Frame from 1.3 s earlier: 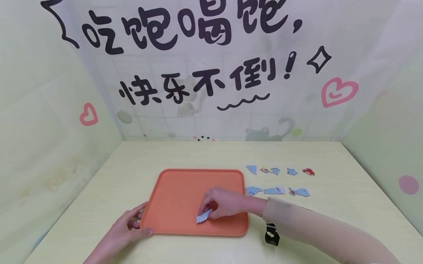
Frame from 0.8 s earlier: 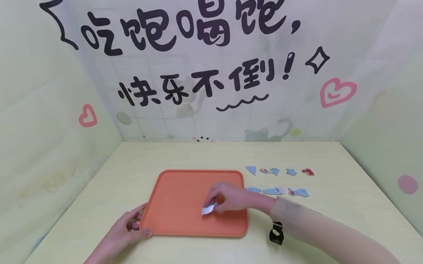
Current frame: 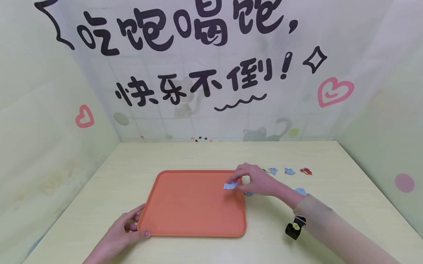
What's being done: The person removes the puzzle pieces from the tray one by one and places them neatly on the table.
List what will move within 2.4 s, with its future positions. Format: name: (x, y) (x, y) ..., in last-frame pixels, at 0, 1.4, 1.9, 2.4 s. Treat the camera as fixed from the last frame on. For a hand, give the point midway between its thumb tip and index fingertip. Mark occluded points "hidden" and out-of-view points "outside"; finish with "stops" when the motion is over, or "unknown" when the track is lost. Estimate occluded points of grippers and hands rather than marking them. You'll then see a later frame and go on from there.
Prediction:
light blue puzzle piece: (231, 186) (292, 174) (306, 178) (313, 186)
right hand: (225, 185) (286, 175) (298, 177) (306, 185)

